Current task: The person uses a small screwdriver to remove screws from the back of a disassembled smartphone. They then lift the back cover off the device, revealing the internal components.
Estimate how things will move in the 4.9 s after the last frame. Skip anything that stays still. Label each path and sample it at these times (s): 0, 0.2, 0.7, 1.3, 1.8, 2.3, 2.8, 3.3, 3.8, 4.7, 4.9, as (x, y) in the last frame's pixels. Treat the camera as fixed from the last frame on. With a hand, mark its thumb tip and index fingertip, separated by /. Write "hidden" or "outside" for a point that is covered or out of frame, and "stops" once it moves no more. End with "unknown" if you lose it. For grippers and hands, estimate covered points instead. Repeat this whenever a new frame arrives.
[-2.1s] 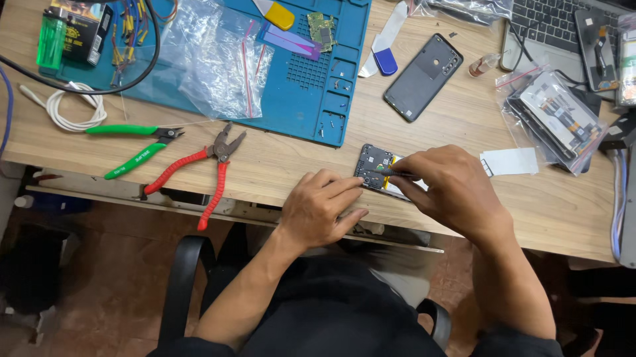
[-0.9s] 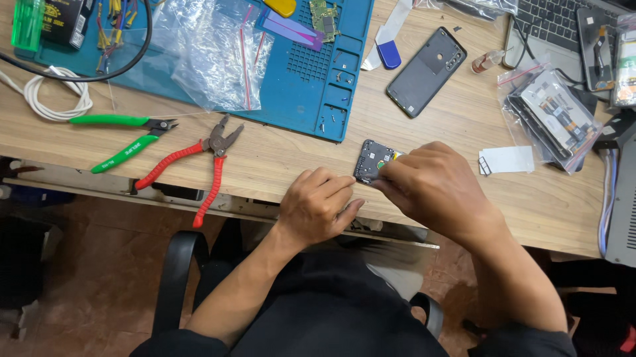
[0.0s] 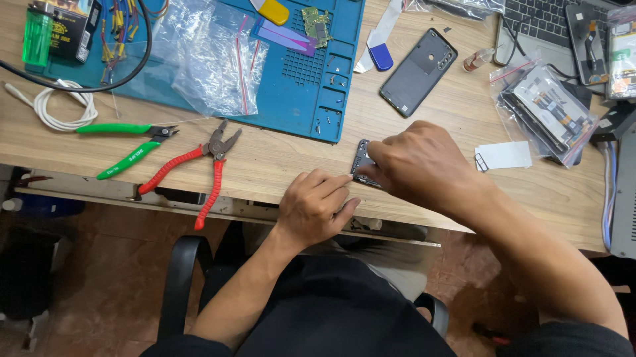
small precision screwdriver: (368, 174) (371, 172) hidden hidden hidden hidden (520, 145) (480, 165) (486, 167) (428, 199) (429, 199)
left hand: (358, 198)/(347, 193) (358, 198)/(348, 194) (363, 199)/(352, 194) (366, 191)/(359, 190) (351, 187)/(351, 161) (355, 186)/(353, 164) (364, 185)/(359, 161) (369, 183)/(364, 161) (373, 184)/(363, 159) (393, 178)/(394, 172) (396, 181)/(395, 176)
right hand: (368, 169)/(388, 163) (370, 170)/(390, 163) (376, 172)/(387, 164) (379, 181)/(378, 166) (365, 189)/(371, 175) (373, 185)/(378, 180) (510, 146)/(521, 138) (473, 163)/(481, 158) (479, 164)/(487, 160) (427, 204)/(436, 195) (427, 205)/(436, 196)

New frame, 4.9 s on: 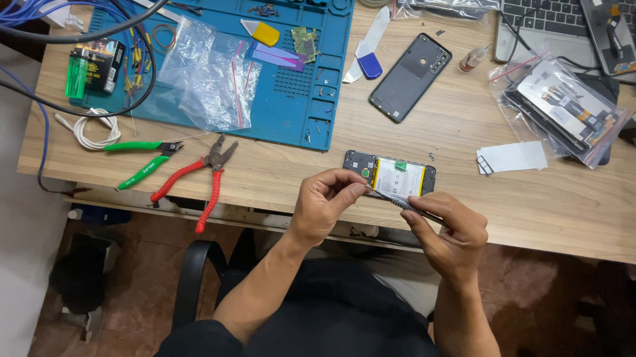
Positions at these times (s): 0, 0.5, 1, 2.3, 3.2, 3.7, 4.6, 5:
small precision screwdriver: (405, 203) (407, 208) (405, 213) (389, 194) (375, 193) stops
left hand: (368, 185)/(369, 180) (367, 190)/(362, 185) (368, 198)/(361, 192) (348, 192)/(345, 164) stops
right hand: (403, 209)/(411, 200) (403, 214)/(412, 203) (402, 219)/(409, 210) (389, 197)/(391, 195) (372, 197)/(383, 192) (378, 194)/(390, 193) (369, 191)/(385, 189) (372, 195)/(384, 185)

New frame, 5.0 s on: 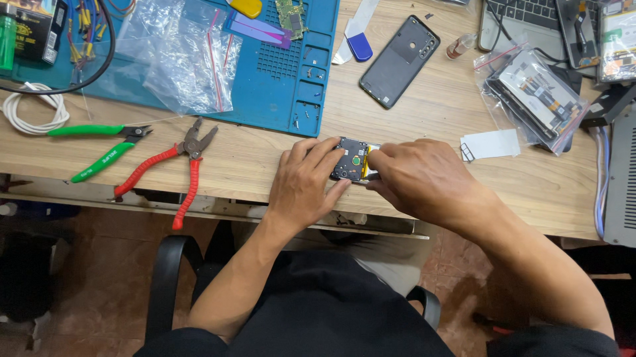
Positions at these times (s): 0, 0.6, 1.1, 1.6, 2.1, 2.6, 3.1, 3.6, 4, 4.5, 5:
small precision screwdriver: (374, 177) (504, 128) (469, 154) (459, 166) (415, 188) (415, 195) (405, 199) (397, 164) (390, 163) (381, 162) (380, 158)
left hand: (346, 181)/(343, 152) (350, 181)/(346, 150) (357, 179)/(349, 150) (356, 171)/(352, 150) (371, 172)/(371, 165) (374, 184)/(372, 181) (359, 204)/(358, 195) (353, 190)/(345, 159) (350, 186)/(344, 160) stops
right hand: (373, 182)/(385, 173) (499, 130)/(510, 122) (464, 154)/(466, 149) (452, 168)/(460, 160) (414, 194)/(421, 187) (416, 203)/(420, 194) (408, 202)/(411, 191) (399, 171)/(404, 162) (396, 167)/(394, 161) (380, 163)/(396, 164) (376, 170)/(383, 151)

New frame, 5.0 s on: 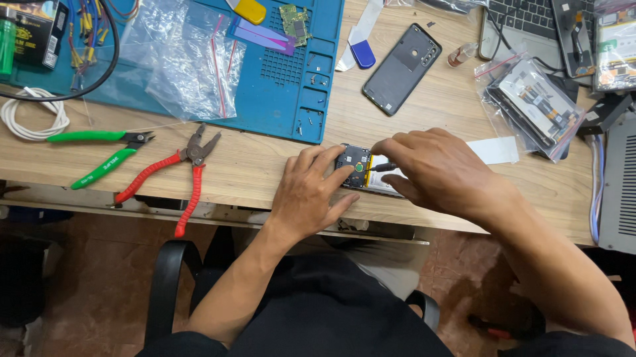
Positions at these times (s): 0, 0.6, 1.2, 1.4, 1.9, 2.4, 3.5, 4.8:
small precision screwdriver: (387, 167) (387, 166) (383, 167) (404, 160) (477, 175) (473, 176) (478, 184) (446, 193)
left hand: (354, 195)/(350, 169) (355, 194)/(350, 170) (356, 192)/(352, 170) (358, 195)/(355, 169) (363, 191)/(357, 169) (365, 192)/(357, 171) (455, 194)/(437, 144) (387, 148)/(388, 172)
right hand: (382, 178)/(390, 159) (385, 175)/(392, 162) (386, 165)/(398, 165) (399, 160)/(405, 158) (470, 174)/(474, 166) (468, 175)/(471, 168) (470, 184)/(475, 178) (444, 197)/(453, 188)

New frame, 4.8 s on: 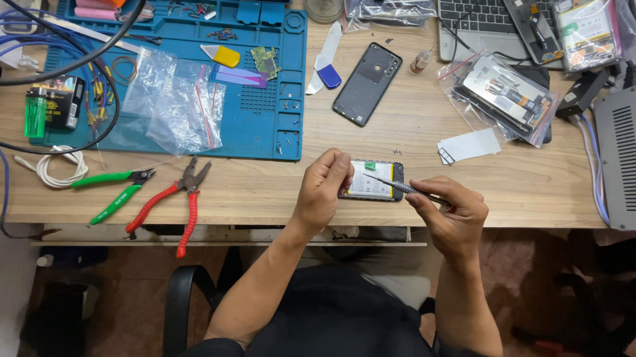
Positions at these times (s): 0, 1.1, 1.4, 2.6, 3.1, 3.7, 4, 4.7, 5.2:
small precision screwdriver: (407, 188) (393, 186) (393, 185) (362, 196) (354, 195) (334, 193) (340, 193) stops
left hand: (346, 155)/(351, 177) (347, 166)/(354, 169) (347, 164)/(354, 167) (318, 189)/(321, 170) (318, 193)/(320, 170) (318, 195)/(319, 170) (317, 202)/(319, 161) (318, 199)/(299, 141) (317, 200)/(299, 142)
right hand: (406, 193)/(413, 183) (392, 188)/(397, 181) (389, 189)/(396, 180) (359, 199)/(357, 194) (352, 196)/(351, 193) (330, 195)/(347, 192) (337, 203)/(343, 189) (336, 193)/(347, 191) (334, 191)/(349, 191)

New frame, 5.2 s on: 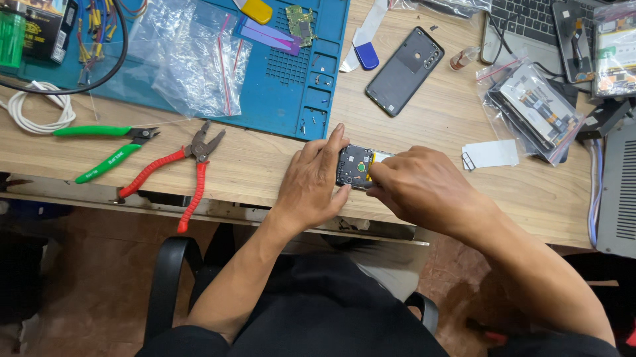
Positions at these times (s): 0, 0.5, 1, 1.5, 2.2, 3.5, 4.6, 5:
small precision screwdriver: (379, 182) (382, 182) (386, 181) (474, 175) (475, 185) (488, 222) (477, 223) (479, 222)
left hand: (344, 188)/(341, 124) (346, 188)/(343, 123) (348, 188)/(346, 124) (351, 186)/(357, 128) (451, 197)/(446, 157) (441, 192)/(442, 186) (441, 191)/(435, 191) (446, 201)/(441, 188)
right hand: (370, 184)/(386, 186) (371, 184)/(384, 184) (382, 182)/(391, 182) (467, 175)/(473, 169) (469, 185)/(474, 180) (482, 225)/(492, 216) (474, 224)/(481, 216) (471, 224)/(483, 217)

